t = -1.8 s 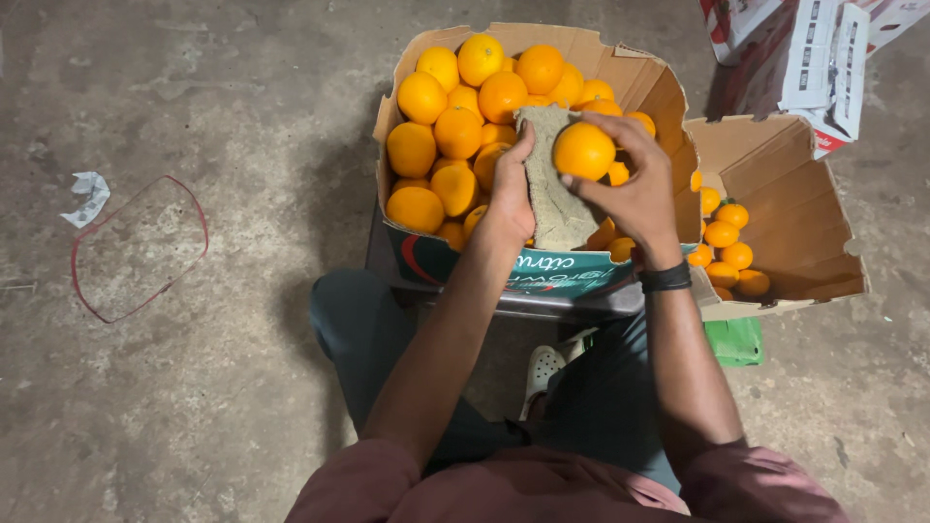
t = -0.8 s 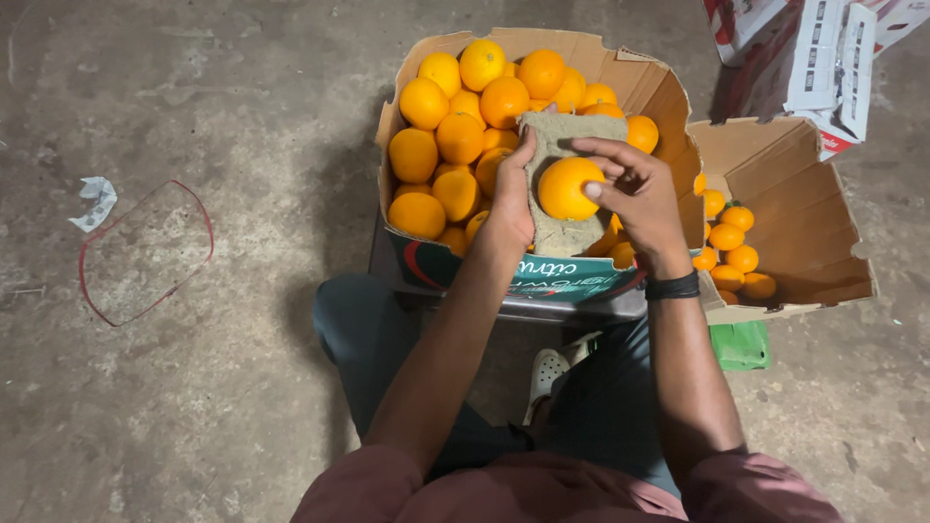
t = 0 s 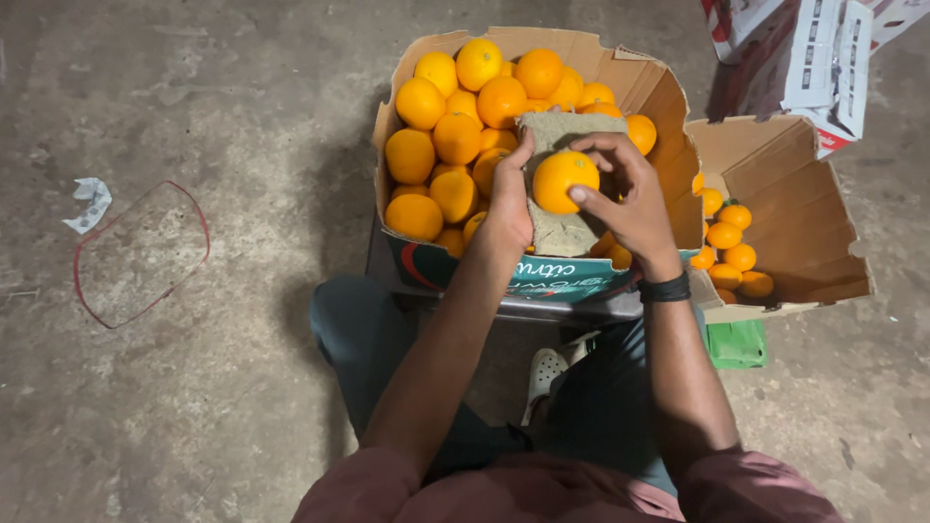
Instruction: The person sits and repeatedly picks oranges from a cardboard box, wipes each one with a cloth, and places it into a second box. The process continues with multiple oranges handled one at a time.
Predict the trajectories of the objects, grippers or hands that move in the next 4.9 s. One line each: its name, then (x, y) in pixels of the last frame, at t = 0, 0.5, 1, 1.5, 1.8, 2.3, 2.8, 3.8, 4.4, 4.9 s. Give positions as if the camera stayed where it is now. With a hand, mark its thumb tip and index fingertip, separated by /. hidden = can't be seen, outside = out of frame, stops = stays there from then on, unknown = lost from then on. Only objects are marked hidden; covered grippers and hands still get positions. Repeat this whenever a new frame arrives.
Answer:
grey-beige wiping cloth: (567, 177) (558, 191) (567, 180) (573, 181) (554, 150) (532, 131) (566, 162) (558, 183) stops
orange: (565, 182) (568, 155) (635, 153) (821, 175) hidden hidden hidden hidden hidden hidden
orange: hidden hidden hidden hidden hidden hidden (685, 138) (586, 158) (579, 161) (570, 182)
left hand: (527, 130)/(559, 127) (526, 133)/(560, 132) (522, 129)/(561, 129) (523, 131)/(568, 129) (489, 124)/(535, 109) (458, 129)/(504, 106) (510, 115)/(556, 114) (520, 126)/(558, 126) (523, 128)/(559, 129) (522, 133)/(557, 134)
right hand: (571, 192)/(579, 147) (553, 187)/(580, 127) (656, 178)/(658, 110) (808, 160)/(786, 102) (611, 164)/(613, 142) (550, 239)/(555, 211) (653, 146)/(732, 128) (598, 161)/(607, 138) (622, 146)/(626, 131) (571, 183)/(576, 164)

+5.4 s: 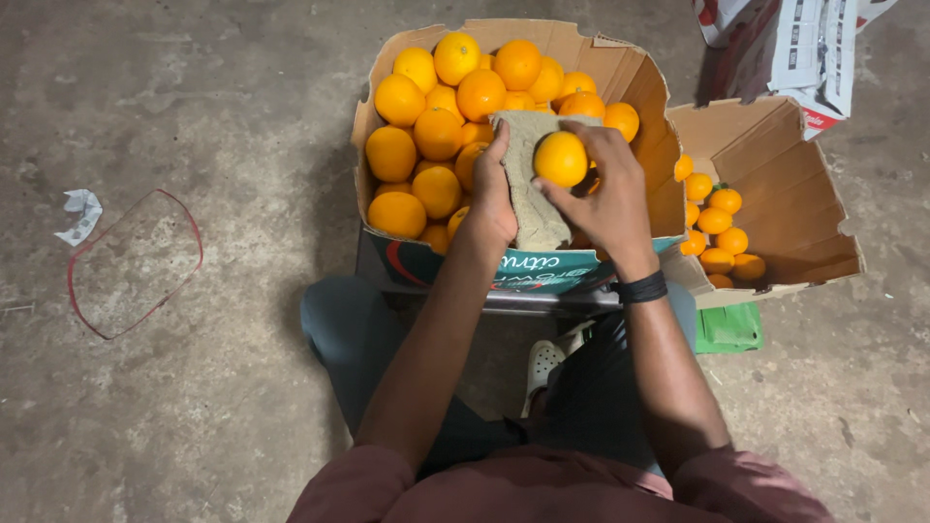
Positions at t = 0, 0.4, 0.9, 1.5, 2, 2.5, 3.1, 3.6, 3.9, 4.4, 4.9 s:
orange: (561, 160) (556, 160) (549, 146) (571, 140) (557, 165) (552, 147) (563, 143) (554, 170) (558, 148) (548, 171) (552, 171)
right hand: (541, 183)/(567, 127) (566, 143)/(579, 122) (548, 178)/(569, 124) (585, 145)/(595, 123) (569, 153)/(571, 148) (541, 177)/(567, 126) (574, 160)/(584, 122) (569, 161)/(571, 149) (568, 168)/(586, 128) (557, 178)/(568, 158) (548, 188)/(568, 151)

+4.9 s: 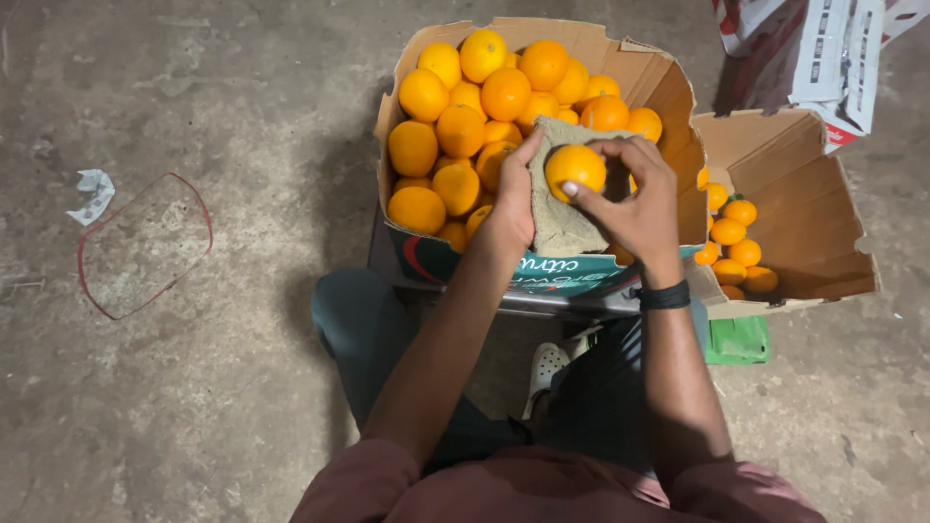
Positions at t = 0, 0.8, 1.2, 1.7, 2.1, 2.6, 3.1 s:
left hand: (538, 128)/(576, 132) (531, 125)/(570, 126) (535, 127)/(570, 130) (532, 123)/(571, 123) (527, 120)/(569, 121) (521, 118)/(567, 121) (529, 120)/(569, 123)
right hand: (571, 190)/(593, 154) (586, 171)/(607, 146) (583, 175)/(588, 153) (576, 182)/(599, 148) (567, 202)/(573, 151) (596, 169)/(610, 125) (583, 171)/(596, 135)

